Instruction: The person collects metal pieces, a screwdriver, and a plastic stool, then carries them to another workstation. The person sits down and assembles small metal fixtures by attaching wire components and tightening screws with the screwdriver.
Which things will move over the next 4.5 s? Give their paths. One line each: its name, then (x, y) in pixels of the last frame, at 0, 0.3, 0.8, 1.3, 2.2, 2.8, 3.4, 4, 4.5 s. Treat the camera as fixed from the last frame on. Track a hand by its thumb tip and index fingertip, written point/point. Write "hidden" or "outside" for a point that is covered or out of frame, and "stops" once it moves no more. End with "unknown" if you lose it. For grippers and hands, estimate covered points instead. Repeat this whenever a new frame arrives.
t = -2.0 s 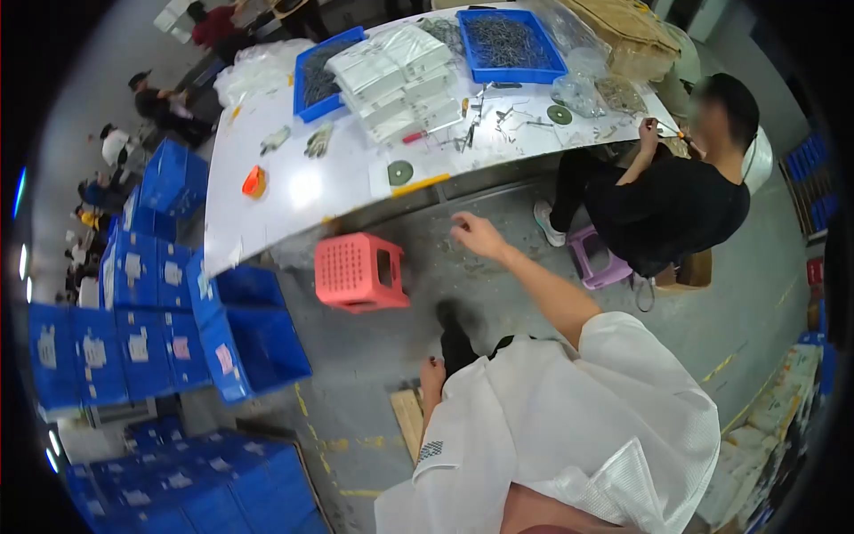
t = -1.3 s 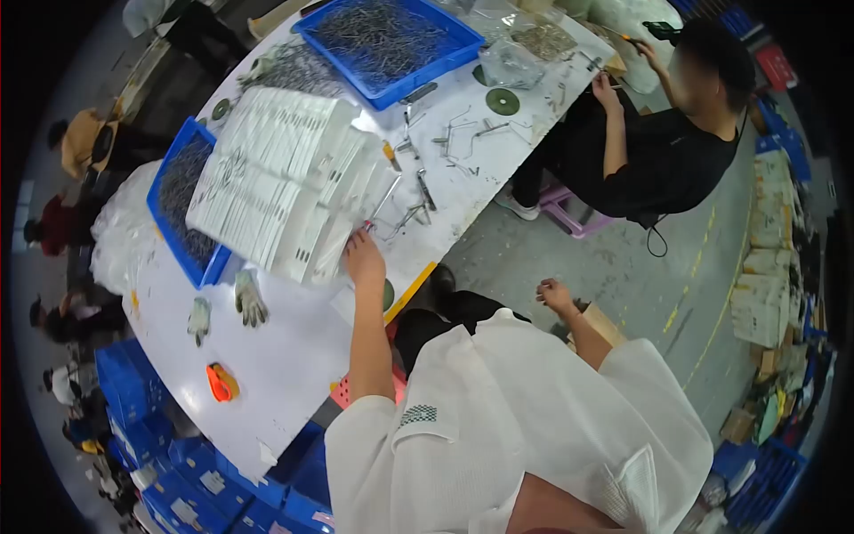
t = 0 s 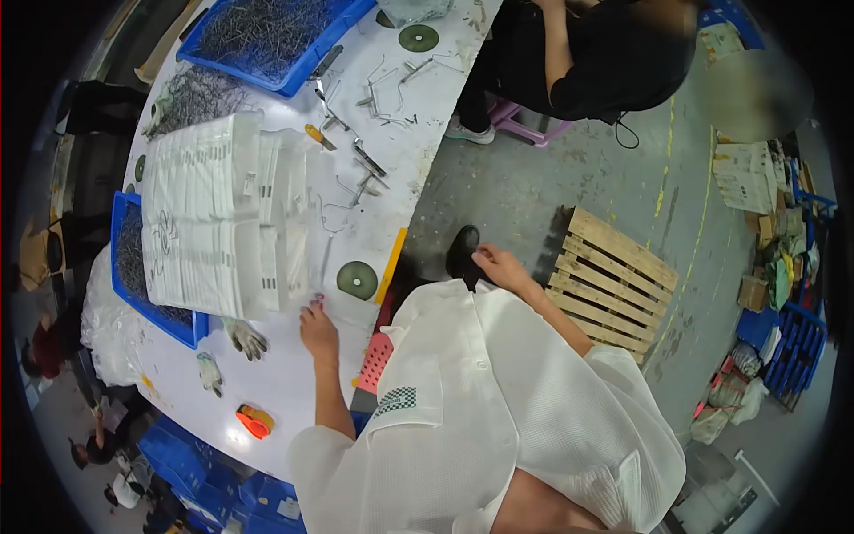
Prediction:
long metal bar with wires at both ends: (328, 109) (328, 109) (305, 89) (368, 164) (450, 246) (441, 201) (428, 197) (399, 190) (384, 191)
left hand: (324, 312)/(316, 304) (345, 184)/(333, 179) (319, 101)/(310, 95) (371, 195)/(388, 177) (453, 267)/(474, 252) (467, 254)/(425, 235) (445, 243)/(397, 242) (401, 230)/(361, 236) (379, 231)/(348, 225)
right hand: (475, 258)/(478, 248) (503, 231)/(505, 225) (472, 195)/(476, 189) (390, 101)/(368, 101) (439, 172)/(412, 179) (448, 143)/(434, 144) (435, 142)/(426, 143) (409, 132)/(404, 136) (394, 134)/(390, 138)

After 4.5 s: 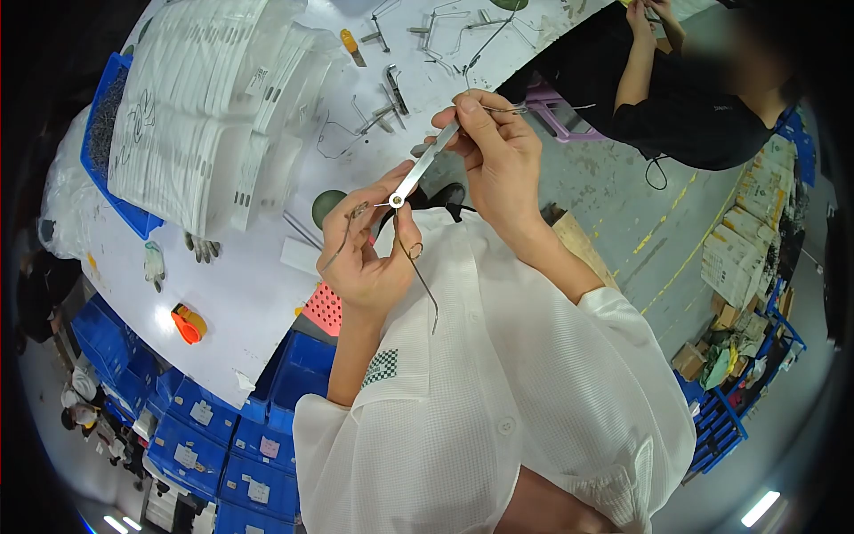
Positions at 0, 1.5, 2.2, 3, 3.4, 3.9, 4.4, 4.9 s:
long metal bar with wires at both ends: (426, 160) (334, 139) (338, 179) (328, 191) (349, 130) (380, 12) (338, 14) (355, 18)
T-shaped metal fixture with wires: (378, 120) (378, 120) (378, 120) (385, 77) (444, 65) (506, 52) (498, 38) (499, 31)
left hand: (404, 207)/(372, 191) (352, 139)/(339, 134) (346, 172)/(335, 166) (333, 185)/(324, 181) (353, 123)/(342, 112) (406, 5)/(377, 6) (361, 4)/(335, 11) outside
right hand: (469, 102)/(457, 100) (410, 120)/(412, 111) (391, 82)/(391, 53) (393, 76)/(389, 63) (445, 61)/(438, 58) (508, 49)/(501, 47) (502, 35)/(501, 32) (500, 25)/(501, 20)

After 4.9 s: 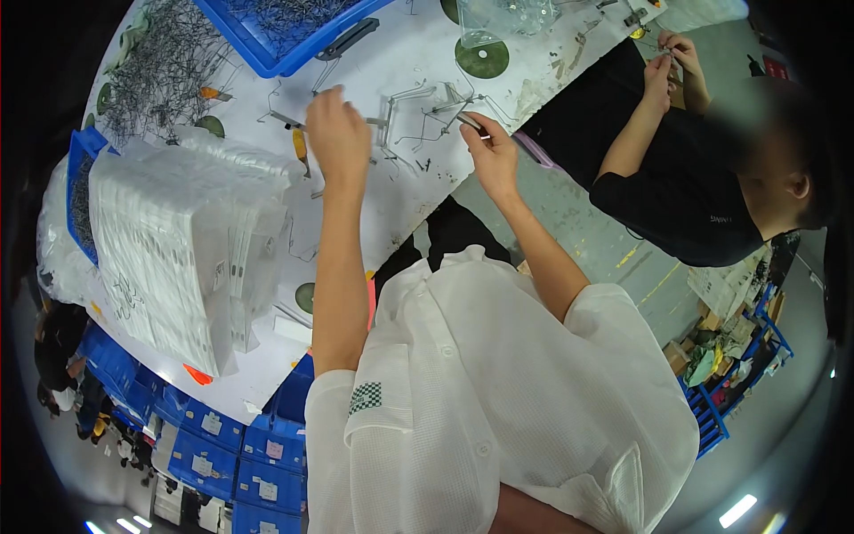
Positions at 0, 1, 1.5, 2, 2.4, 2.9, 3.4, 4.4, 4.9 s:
T-shaped metal fixture with wires: (467, 120) (569, 116) (547, 109) (454, 151) hidden hidden hidden hidden hidden
bunch of metal fixtures with wires: (384, 121) (435, 84) (331, 81) (453, 130) (345, 270) (316, 338) (296, 354) (287, 354) (246, 350)
dark T-shaped metal pieces: (345, 187) (345, 187) (345, 187) (345, 187) (345, 187) (341, 192) (345, 206) (334, 182) (353, 227)
left hand: (344, 106)/(323, 90) (447, 101)/(445, 92) (346, 87)/(334, 87) (456, 142)/(440, 133) (349, 280)/(341, 270) (320, 343)/(311, 335) (299, 364)/(291, 354) (287, 358)/(282, 355) (247, 353)/(244, 350)
right hand: (464, 129)/(467, 116) (577, 128)/(573, 120) (562, 117)/(556, 108) (486, 148)/(483, 136) (357, 274)/(350, 260) (341, 212)/(334, 190) (345, 225)/(341, 215) (317, 209)/(335, 197) (349, 251)/(349, 245)

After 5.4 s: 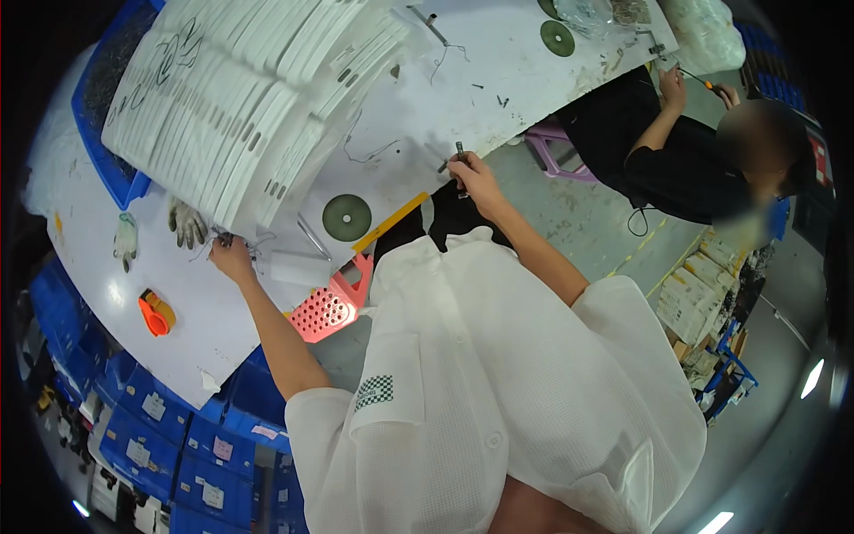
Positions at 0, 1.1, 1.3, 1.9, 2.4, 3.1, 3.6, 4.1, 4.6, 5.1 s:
dark T-shaped metal pieces: (459, 163) (482, 196) (488, 203) (490, 229) (531, 239) (578, 251) (586, 234) (582, 240) hidden hidden
left hand: (234, 235)/(225, 235) (300, 248)/(300, 243) (191, 278)/(189, 272) (171, 208)/(150, 196) (531, 97)/(533, 72) outside outside outside outside outside
right hand: (452, 167)/(450, 164) (482, 191)/(476, 181) (487, 197)/(483, 187) (488, 243)/(492, 234) (503, 302)/(501, 303) (570, 246)/(566, 244) (581, 234)/(576, 233) (576, 241)/(571, 240) (569, 239)/(563, 241) (569, 232)/(562, 236)

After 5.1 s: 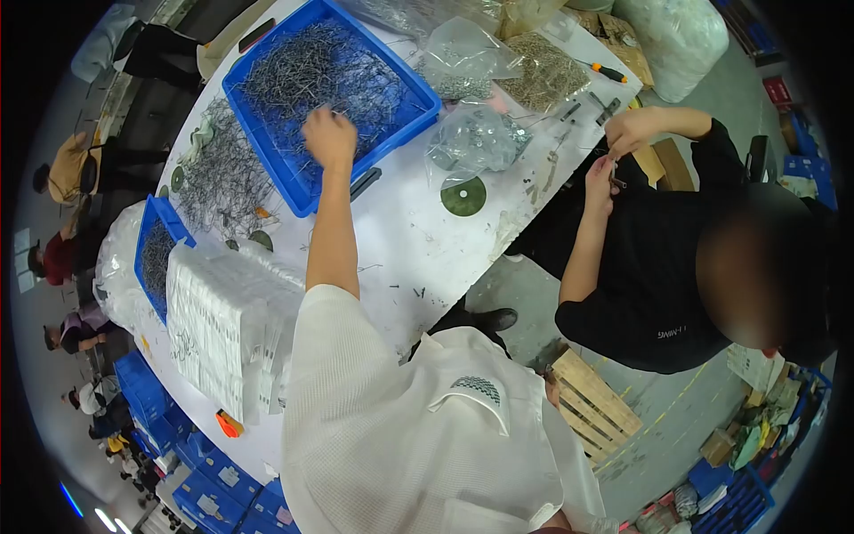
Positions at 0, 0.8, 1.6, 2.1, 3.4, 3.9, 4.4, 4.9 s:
red-handled screwdriver: (308, 393) (308, 393) (308, 393) (308, 393) (289, 400) (311, 418) (329, 411) (384, 414)
dark T-shaped metal pieces: hidden hidden (547, 355) (545, 365) (435, 417) (371, 431) (357, 450) (433, 444)
blue tray of wire components: (328, 97) (329, 101) (333, 118) (338, 144) stops
left hand: (355, 113)/(337, 107) (299, 194)/(286, 194) (316, 220)/(301, 213) (379, 353)/(370, 341) (300, 417)/(304, 414) (312, 442)/(311, 438) (326, 438)/(328, 434) (373, 441)/(373, 437)
right hand: (541, 371)/(537, 373) (538, 368)/(539, 365) (536, 357)/(535, 352) (539, 362)/(538, 356) (426, 417)/(431, 413) (365, 432)/(368, 425) (363, 453)/(357, 438) (438, 444)/(434, 436)

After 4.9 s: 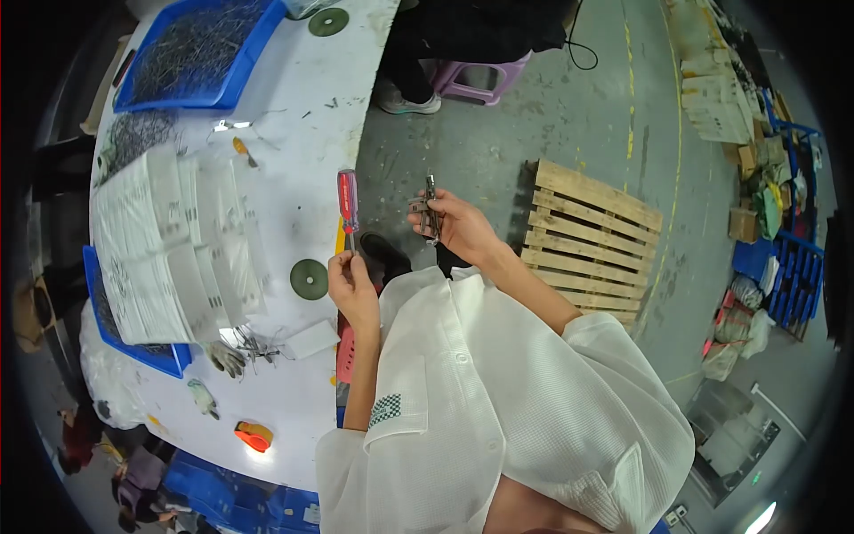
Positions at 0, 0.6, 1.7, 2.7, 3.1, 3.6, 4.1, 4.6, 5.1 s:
red-handled screwdriver: (348, 210) (583, 119) (686, 40) outside stops
dark T-shaped metal pieces: (430, 207) (573, 145) (678, 61) (571, 14) stops
left hand: (355, 255)/(353, 254) (535, 150)/(526, 157) (672, 55)/(669, 58) (572, 12)/(572, 15) unknown
right hand: (434, 198)/(423, 195) (575, 136)/(567, 133) (679, 57)/(677, 60) (531, 15)/(535, 11) (526, 19)/(531, 15) stops

